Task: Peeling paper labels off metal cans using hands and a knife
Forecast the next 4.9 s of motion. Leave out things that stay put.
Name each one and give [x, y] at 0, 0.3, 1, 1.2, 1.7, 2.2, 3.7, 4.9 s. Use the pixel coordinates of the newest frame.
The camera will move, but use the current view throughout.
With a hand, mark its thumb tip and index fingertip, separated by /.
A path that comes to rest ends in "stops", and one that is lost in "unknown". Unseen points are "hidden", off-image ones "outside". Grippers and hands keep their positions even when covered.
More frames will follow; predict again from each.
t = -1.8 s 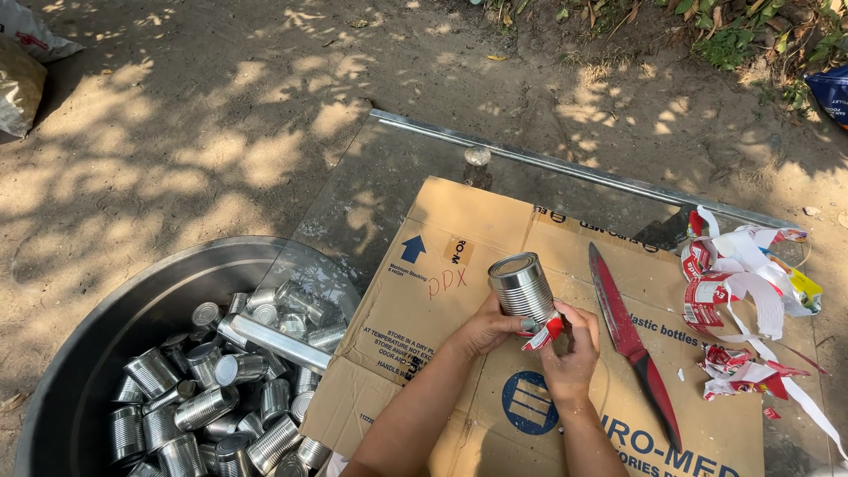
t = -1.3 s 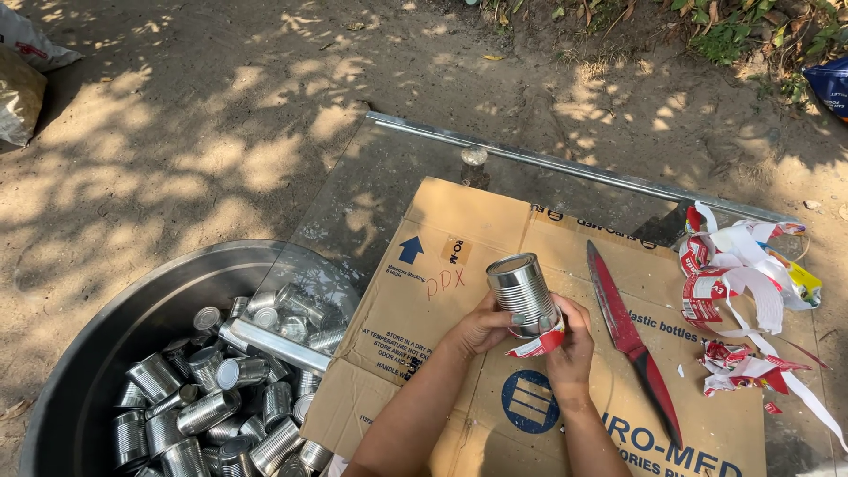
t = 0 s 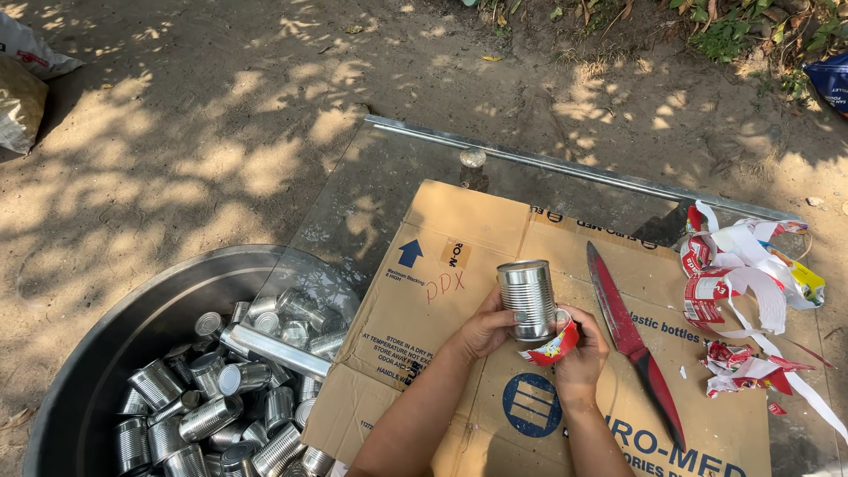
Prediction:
silver ribbed metal can: [527, 299] [521, 299] [526, 301] [523, 296] [510, 276] [520, 280] [529, 285] [522, 299]
red and white paper label strip: [553, 346] [547, 340] [563, 348] [573, 338] [572, 332] [597, 317] [697, 401] [697, 401]
red kitchen knife: [633, 344] [633, 344] [633, 344] [633, 344] [633, 344] [633, 344] [630, 321] [587, 294]
left hand: [518, 319]/[527, 282] [518, 322]/[520, 282] [525, 323]/[524, 282] [514, 310]/[523, 290] [487, 273]/[525, 271] [496, 274]/[522, 272] [516, 281]/[529, 278] [502, 290]/[515, 283]
right hand: [556, 321]/[559, 307] [544, 326]/[554, 296] [557, 323]/[558, 311] [575, 314]/[567, 301] [572, 313]/[580, 304] [606, 304]/[614, 292] [631, 354]/[639, 318] [590, 287]/[582, 278]

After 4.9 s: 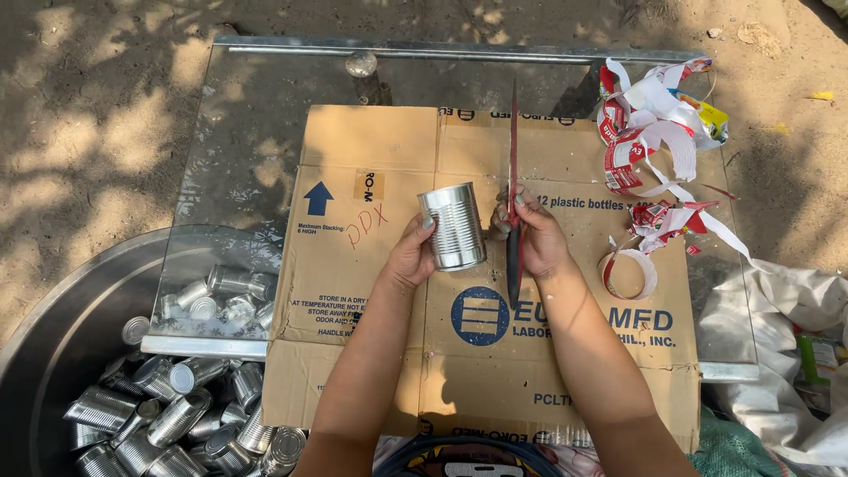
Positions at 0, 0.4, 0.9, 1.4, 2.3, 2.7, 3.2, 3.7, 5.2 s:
silver ribbed metal can: [453, 227] [453, 221] [446, 220] [453, 221] [452, 224] [448, 229] [447, 229] [449, 230] [477, 243]
red kitchen knife: [514, 205] [514, 222] [513, 239] [516, 232] [514, 225] [514, 229] [514, 224] [511, 225] [526, 200]
left hand: [430, 224]/[443, 212] [429, 214]/[454, 204] [414, 211]/[447, 205] [425, 212]/[453, 206] [432, 219]/[457, 213] [431, 220]/[457, 213] [427, 214]/[457, 209] [426, 206]/[459, 212] [460, 214]/[483, 221]
right hand: [516, 198]/[507, 190] [514, 206]/[501, 197] [516, 212]/[503, 204] [519, 213]/[507, 205] [519, 213]/[508, 200] [519, 215]/[509, 202] [518, 211]/[511, 203] [512, 209]/[508, 199] [501, 239]/[519, 202]

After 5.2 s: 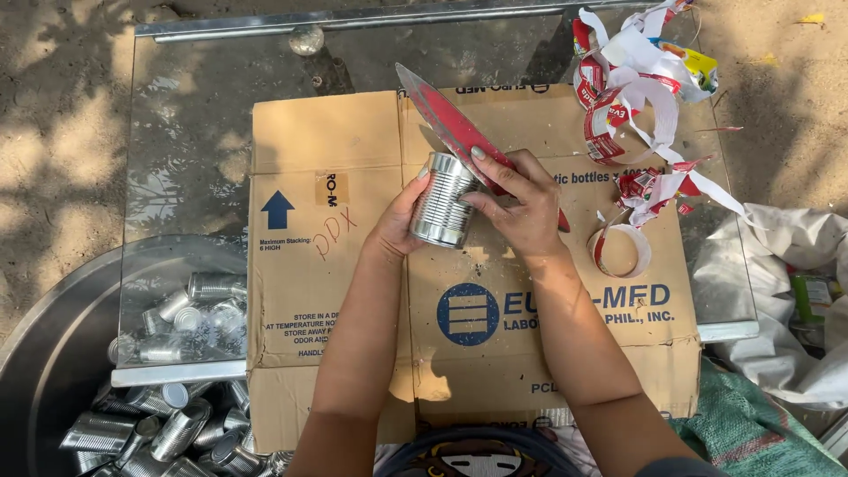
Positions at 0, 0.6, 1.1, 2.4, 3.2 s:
right hand: [459, 198]/[473, 154] [451, 206]/[464, 158] [451, 207]/[464, 161] [457, 205]/[468, 160] [449, 213]/[468, 156]

